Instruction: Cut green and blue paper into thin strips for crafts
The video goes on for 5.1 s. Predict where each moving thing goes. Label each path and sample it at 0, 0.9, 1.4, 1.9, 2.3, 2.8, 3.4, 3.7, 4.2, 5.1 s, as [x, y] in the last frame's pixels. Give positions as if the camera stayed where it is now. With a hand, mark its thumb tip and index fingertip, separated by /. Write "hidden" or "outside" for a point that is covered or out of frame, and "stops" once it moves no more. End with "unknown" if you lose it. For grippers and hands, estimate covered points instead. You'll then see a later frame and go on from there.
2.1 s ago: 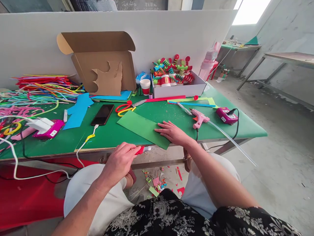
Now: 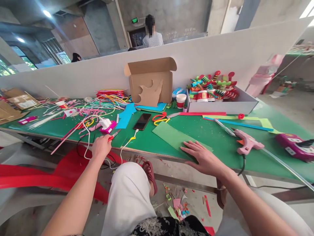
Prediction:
wide green paper strip: [178, 140] [178, 138] [177, 137] [186, 134] [197, 128] [207, 123] [199, 131] stops
wide green paper strip: hidden hidden hidden [182, 145] [182, 144] [179, 143] [169, 150] [169, 151] [169, 144] [170, 136]
left hand: [110, 139]/[112, 137] [180, 148]/[184, 147] [181, 144]/[183, 144] [169, 127]/[169, 126] [169, 143]/[172, 137] [169, 143]/[172, 146] [157, 149]/[162, 153] [155, 149]/[161, 154] [151, 140]/[155, 140] [179, 143]/[186, 144]
right hand: [185, 162]/[179, 148] [197, 137]/[193, 134] [191, 142]/[189, 138] [211, 135]/[209, 133] [223, 132]/[219, 131] [224, 131]/[226, 122] [206, 146]/[200, 141] [196, 150]/[192, 143] [206, 152]/[199, 143] [205, 147]/[200, 145]

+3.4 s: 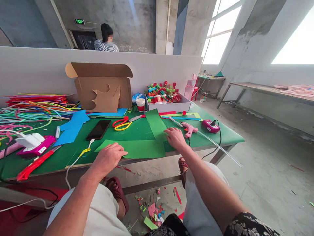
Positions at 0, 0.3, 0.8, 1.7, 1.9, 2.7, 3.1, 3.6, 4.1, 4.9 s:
wide green paper strip: [133, 149] [133, 149] [131, 141] [133, 134] stops
left hand: [120, 152]/[127, 156] [118, 153]/[126, 156] [111, 143]/[117, 143] [142, 140]/[149, 140] [144, 142]/[153, 140] [149, 138]/[158, 136] [148, 138]/[159, 132] [148, 139]/[158, 142] [152, 138]/[162, 132] [154, 140]/[154, 143]
right hand: [165, 137]/[160, 134] [158, 142]/[154, 137] [166, 142]/[160, 136] [164, 138]/[161, 138] [163, 141]/[161, 139] [156, 144]/[161, 137] [162, 136]/[162, 137] [164, 133]/[162, 136] [160, 142]/[161, 131] [168, 135]/[160, 131]

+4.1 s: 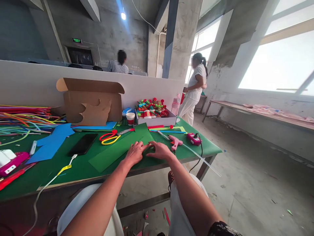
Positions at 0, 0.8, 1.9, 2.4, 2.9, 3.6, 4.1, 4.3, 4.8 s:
wide green paper strip: [117, 150] [117, 150] [117, 150] [117, 150] [117, 150] [117, 150] [115, 144] [114, 137] [112, 140]
left hand: [140, 151]/[150, 145] [141, 153]/[141, 156] [129, 163]/[143, 166] [146, 160]/[155, 158] [145, 154]/[150, 157] [139, 156]/[140, 156] [112, 149]/[112, 150] [103, 146]/[104, 148] [97, 144]/[101, 141]
right hand: [147, 155]/[148, 143] [155, 147]/[147, 144] [155, 148]/[147, 145] [155, 147]/[148, 146] [155, 147]/[147, 145] [147, 152]/[142, 149] [147, 153]/[145, 152] [147, 155]/[146, 152] [148, 151]/[145, 152]

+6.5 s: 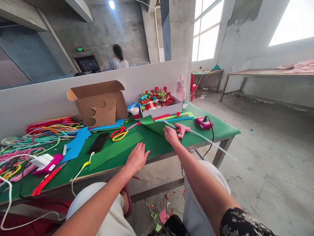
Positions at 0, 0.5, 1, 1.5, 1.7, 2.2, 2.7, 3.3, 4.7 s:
wide green paper strip: [154, 126] [165, 116] [169, 118] [171, 115] [170, 113] [172, 112] [174, 113] [172, 115] [166, 117]
wide green paper strip: [117, 149] [127, 141] [130, 139] [136, 143] [138, 141] stops
left hand: [148, 149]/[147, 143] [155, 131]/[149, 127] [150, 138]/[148, 134] [154, 129]/[152, 127] [153, 124]/[153, 123] [159, 125]/[159, 122] [165, 128]/[166, 125] [170, 135]/[170, 128] [167, 142]/[166, 134]
right hand: [164, 128]/[163, 133] [175, 118]/[174, 124] [177, 118]/[174, 123] [176, 116]/[173, 121] [176, 115]/[173, 120] [178, 113]/[176, 119] [180, 113]/[178, 118] [179, 115]/[178, 121] [171, 118]/[169, 121]

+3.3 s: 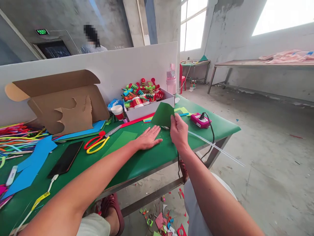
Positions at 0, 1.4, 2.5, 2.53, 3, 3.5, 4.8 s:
wide green paper strip: [163, 115] [155, 118] [145, 134] stops
wide green paper strip: [114, 149] [114, 149] [100, 165] [101, 165] [61, 133] [60, 137] [58, 142]
left hand: [162, 139]/[161, 129] [159, 151]/[158, 138] [90, 189]/[102, 171] [85, 188]/[98, 173] [17, 169]/[25, 159] [12, 173]/[21, 164] [9, 174]/[19, 164]
right hand: [173, 115]/[171, 123] [162, 119]/[160, 124] [161, 152]/[150, 144] [160, 153]/[149, 143] [109, 150]/[121, 136] [94, 191]/[99, 189] [87, 169]/[92, 156]

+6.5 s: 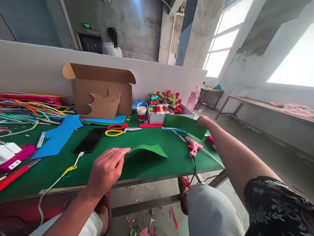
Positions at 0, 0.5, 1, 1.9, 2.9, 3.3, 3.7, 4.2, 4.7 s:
wide green paper strip: [142, 150] [139, 156] [150, 161] [147, 161] [147, 160] [148, 162] [146, 164] [145, 163] [147, 157]
left hand: [122, 154]/[133, 150] [129, 164]/[137, 166] [117, 169]/[127, 166] [118, 162]/[109, 173] [117, 161]/[113, 171] [117, 162]/[113, 172] [113, 165]/[125, 156] [112, 165]/[128, 162] [113, 165]/[129, 161]

